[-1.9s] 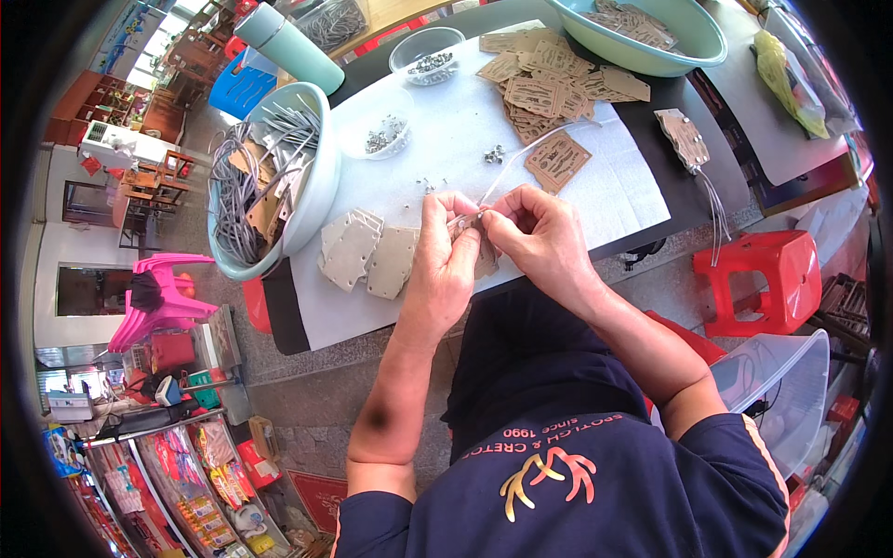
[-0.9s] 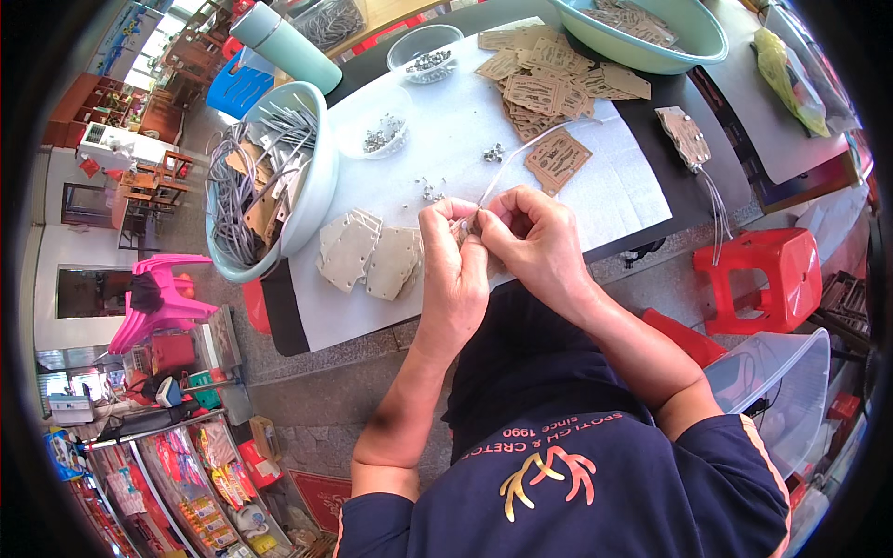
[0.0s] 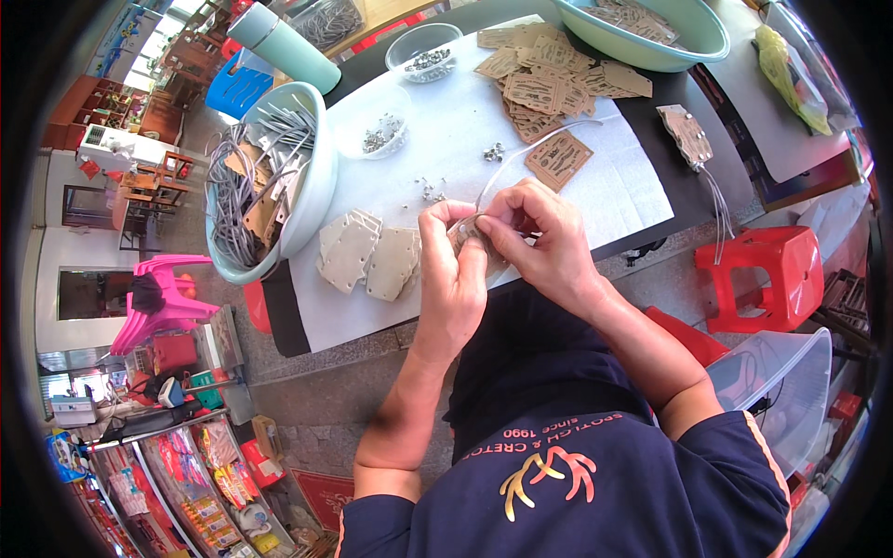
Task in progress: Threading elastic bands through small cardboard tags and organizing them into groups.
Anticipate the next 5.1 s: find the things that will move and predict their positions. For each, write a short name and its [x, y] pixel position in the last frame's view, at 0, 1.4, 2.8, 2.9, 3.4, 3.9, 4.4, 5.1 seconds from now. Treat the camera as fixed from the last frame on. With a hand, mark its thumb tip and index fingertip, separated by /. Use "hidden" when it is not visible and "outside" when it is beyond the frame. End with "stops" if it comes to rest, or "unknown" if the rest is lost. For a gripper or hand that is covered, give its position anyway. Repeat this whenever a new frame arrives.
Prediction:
brown cardboard tag laced with grey elastic cord: [484, 247] [477, 255] [475, 257] [473, 257] [472, 257] [480, 261] [478, 259] [484, 268]
left hand: [476, 239]/[472, 209] [468, 223]/[462, 216] [465, 228]/[460, 223] [464, 231]/[459, 226] [461, 233]/[457, 226] [466, 232]/[465, 222] [456, 231]/[464, 232] [465, 242]/[473, 232]
right hand: [486, 225]/[497, 215] [487, 229]/[498, 220] [483, 230]/[494, 222] [481, 233]/[494, 223] [481, 237]/[487, 223] [486, 231]/[494, 215] [495, 232]/[502, 220] [504, 246]/[506, 231]

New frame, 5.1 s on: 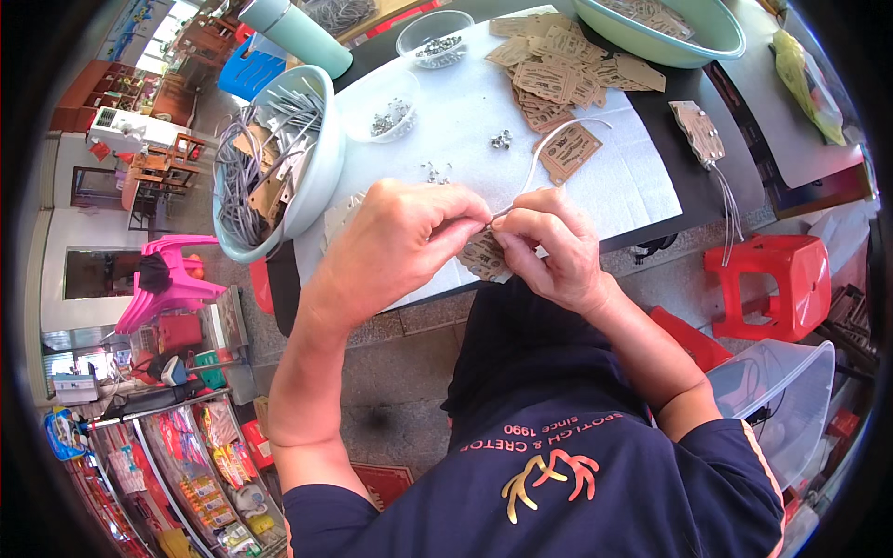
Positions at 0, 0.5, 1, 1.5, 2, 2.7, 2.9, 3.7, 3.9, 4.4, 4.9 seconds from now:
brown cardboard tag laced with grey elastic cord: [484, 254] [490, 258] [485, 242] [484, 240] [507, 250] [466, 234] [467, 250] [478, 254] [476, 255] [476, 246] [482, 246]
left hand: [466, 227]/[475, 217] [464, 228]/[472, 218] [447, 208]/[446, 198] [345, 151]/[352, 151] [315, 101]/[321, 95] [457, 197]/[460, 170] [467, 202]/[468, 197] [466, 209]/[485, 198] [464, 209]/[483, 198] [463, 203]/[466, 187] [466, 205]/[475, 190]
right hand: [507, 234]/[509, 218] [501, 238]/[502, 222] [497, 248]/[549, 152] [502, 246]/[530, 150] [529, 252]/[545, 146] [528, 180]/[527, 181] [528, 120]/[521, 143] [498, 97]/[468, 76] [488, 117]/[483, 80] [500, 206]/[515, 198] [496, 194]/[512, 186]

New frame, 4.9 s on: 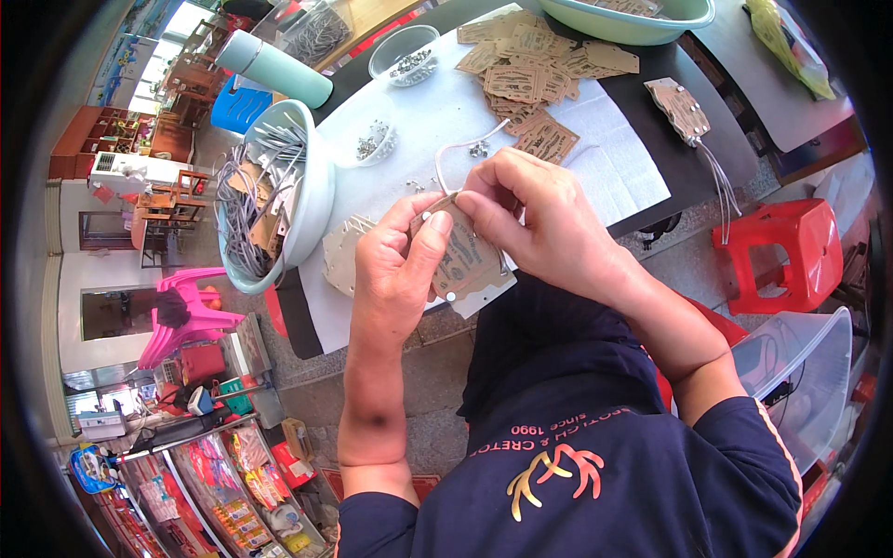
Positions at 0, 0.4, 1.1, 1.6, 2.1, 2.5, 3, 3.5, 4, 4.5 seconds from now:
brown cardboard tag laced with grey elastic cord: [463, 258] [460, 248] [436, 270] [454, 278] [474, 286] [460, 296] [451, 277] [430, 244] [390, 211] [396, 186]
left hand: [442, 220]/[452, 203] [430, 215]/[447, 188] [422, 226]/[447, 220] [471, 250]/[485, 217] [500, 262]/[512, 246] [479, 268]/[493, 252] [470, 247]/[484, 224] [434, 253]/[453, 234] [386, 229]/[411, 217] [373, 199]/[400, 180]
right hand: [468, 206]/[485, 195] [487, 227]/[484, 235] [512, 142]/[485, 164] [514, 132]/[495, 155] [513, 92]/[484, 87] [518, 39]/[487, 52] outside/[499, 2] outside outside [656, 107]/[642, 94]

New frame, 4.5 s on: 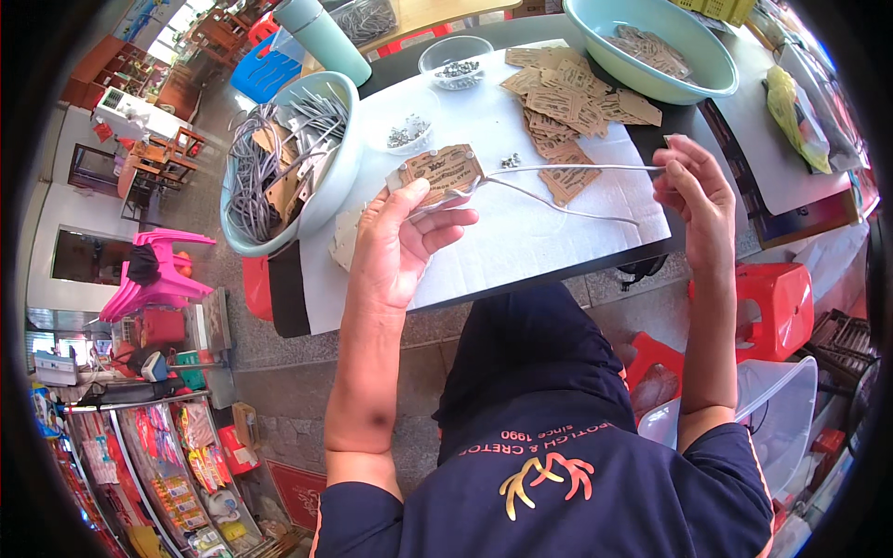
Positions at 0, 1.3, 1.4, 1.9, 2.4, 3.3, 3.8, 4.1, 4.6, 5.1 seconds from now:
brown cardboard tag laced with grey elastic cord: [438, 177] [483, 180] [485, 181] [484, 184] [485, 188] [482, 213] [483, 228] [480, 235] [488, 237] [484, 241]
left hand: [417, 183]/[439, 173] [436, 179]/[469, 181] [436, 181]/[472, 183] [430, 187]/[469, 196] [456, 214]/[430, 166] [474, 221]/[466, 188] [479, 234]/[475, 206] [486, 238]/[482, 206] [499, 238]/[501, 210] [499, 243]/[499, 218]
right hand: [677, 159]/[666, 145] [537, 201]/[541, 196] [539, 197]/[541, 197] [534, 209]/[521, 160] [529, 194]/[518, 177] [527, 220]/[514, 202] [532, 222]/[529, 226] [529, 233]/[530, 230] [529, 212]/[529, 221] [524, 217]/[518, 231]

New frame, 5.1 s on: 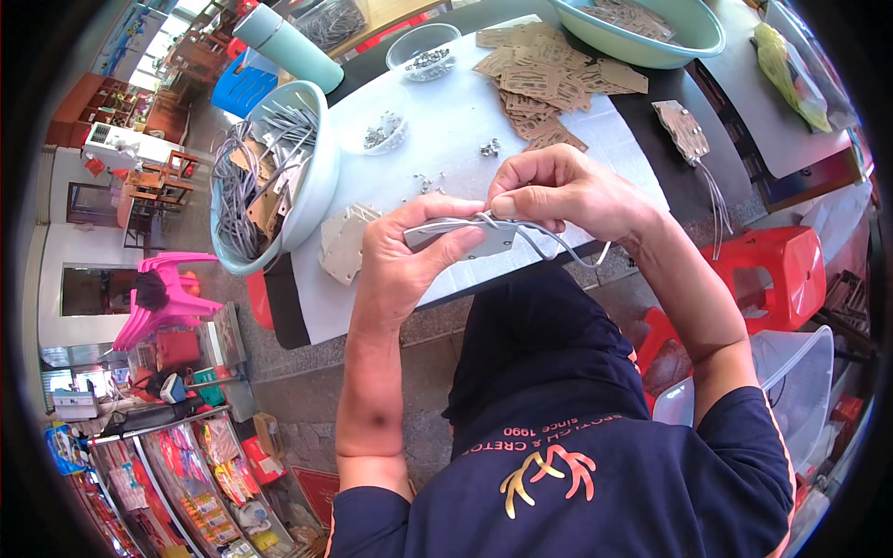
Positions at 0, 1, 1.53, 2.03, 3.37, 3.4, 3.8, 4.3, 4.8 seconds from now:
brown cardboard tag laced with grey elastic cord: [463, 236] [432, 232] [416, 226] [424, 227] [415, 221] [419, 222] [419, 225] [434, 228] [449, 223]
left hand: [480, 236]/[477, 210] [447, 232]/[444, 212] [427, 223]/[422, 206] [436, 229]/[435, 209] [413, 218]/[406, 200] [417, 219]/[410, 201] [422, 219]/[416, 201] [440, 222]/[436, 197] [457, 227]/[458, 201]
right hand: [501, 206]/[498, 221] [566, 199]/[564, 189] [618, 160]/[612, 161] [558, 224]/[555, 189] [631, 79]/[620, 63] [632, 75]/[621, 62] [636, 69]/[619, 54] [651, 85]/[666, 67] [630, 93]/[645, 72]

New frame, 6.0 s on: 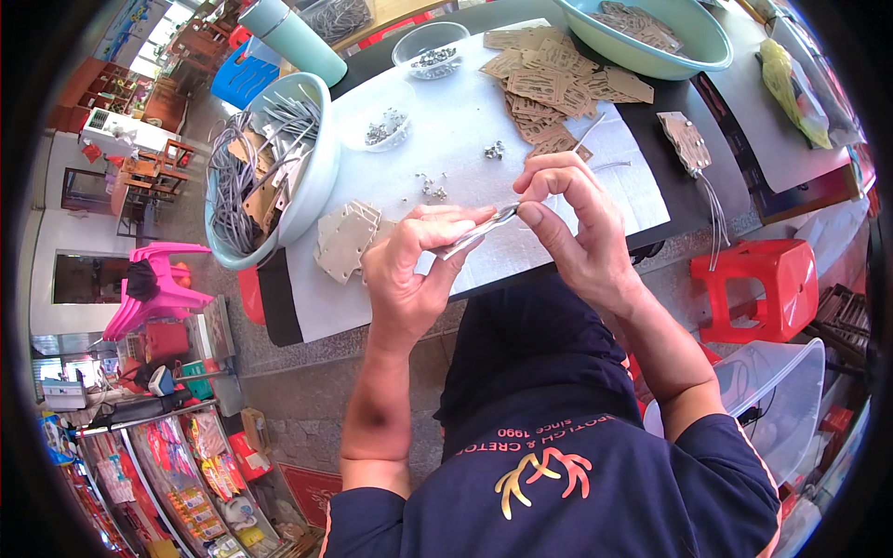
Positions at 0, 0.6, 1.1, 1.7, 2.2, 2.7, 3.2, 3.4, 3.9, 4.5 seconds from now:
brown cardboard tag laced with grey elastic cord: [477, 234] [501, 246] [561, 253] [514, 232] [522, 220] [510, 184] [522, 189] [525, 187] [541, 204] [578, 180]
left hand: [476, 238]/[461, 235] [501, 260]/[483, 251] [516, 255]/[515, 228] [458, 237]/[445, 223] [428, 225]/[414, 201] [454, 200]/[445, 186] [465, 202]/[461, 207] [470, 203]/[461, 211] [482, 220]/[480, 218] [430, 205]/[437, 196]
right hand: [522, 215]/[532, 199] [525, 237]/[516, 209] [566, 217]/[557, 210] [491, 212]/[479, 190] [494, 185]/[451, 174] [559, 141]/[490, 181] [562, 177]/[538, 182] [565, 176]/[540, 178] [546, 193]/[533, 187] [590, 167]/[571, 160]

